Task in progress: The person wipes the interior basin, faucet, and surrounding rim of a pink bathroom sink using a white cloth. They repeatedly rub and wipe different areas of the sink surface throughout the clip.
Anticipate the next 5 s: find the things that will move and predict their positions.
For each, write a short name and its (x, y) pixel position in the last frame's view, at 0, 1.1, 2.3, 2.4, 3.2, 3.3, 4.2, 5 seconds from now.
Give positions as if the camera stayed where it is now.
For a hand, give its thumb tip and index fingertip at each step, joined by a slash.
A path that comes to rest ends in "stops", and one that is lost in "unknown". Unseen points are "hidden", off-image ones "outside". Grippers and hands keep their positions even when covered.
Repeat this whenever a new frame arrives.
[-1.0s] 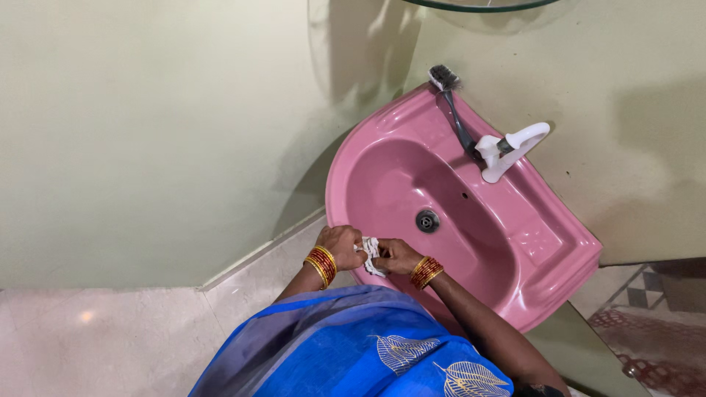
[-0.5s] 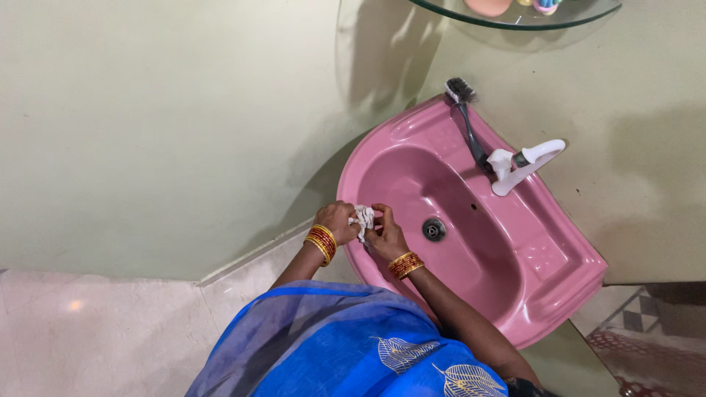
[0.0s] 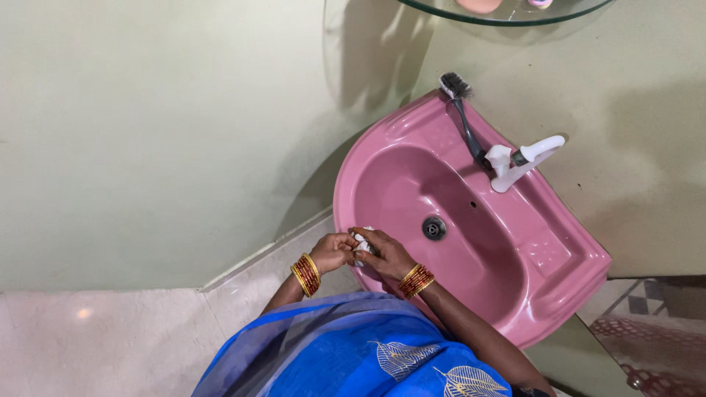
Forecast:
white cloth: (363, 245) (371, 141) (442, 163) (448, 170) hidden hidden (349, 220) (342, 207)
left hand: (360, 254)/(363, 249) (369, 209)/(348, 186) (361, 222)/(354, 191) (362, 222)/(355, 191) (375, 237)/(376, 215) (374, 242)/(376, 219) (346, 226)/(340, 204) (339, 220)/(338, 206)
right hand: (357, 257)/(355, 228) (370, 157)/(366, 134) (448, 170)/(442, 157) (452, 176)/(447, 164) (488, 297)/(496, 298) (477, 303)/(482, 301) (358, 237)/(360, 215) (343, 230)/(345, 215)

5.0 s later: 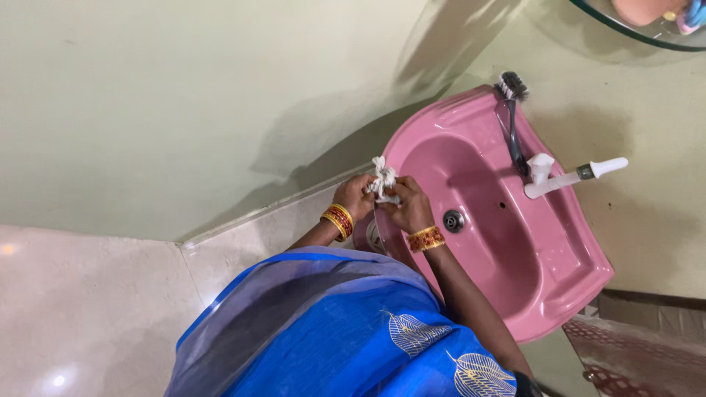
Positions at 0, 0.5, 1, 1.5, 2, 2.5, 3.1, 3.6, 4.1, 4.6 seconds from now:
white cloth: (383, 182) (383, 225) (386, 202) (386, 240) (400, 254) (433, 315) (443, 328) (513, 343) (531, 318) (509, 336)
left hand: (373, 194)/(375, 180) (375, 240)/(376, 228) (377, 216)/(375, 203) (377, 245)/(389, 224) (384, 251)/(403, 244) (420, 309)/(439, 303) (429, 321)/(448, 316) (492, 342)/(510, 331) (512, 315)/(528, 311) (497, 338)/(505, 332)
right hand: (381, 205)/(386, 191) (384, 241)/(394, 230) (386, 217)/(399, 200) (387, 254)/(402, 217) (396, 262)/(420, 244) (426, 325)/(451, 305) (439, 335)/(458, 311) (503, 347)/(526, 331) (529, 325)/(549, 316) (496, 343)/(525, 330)

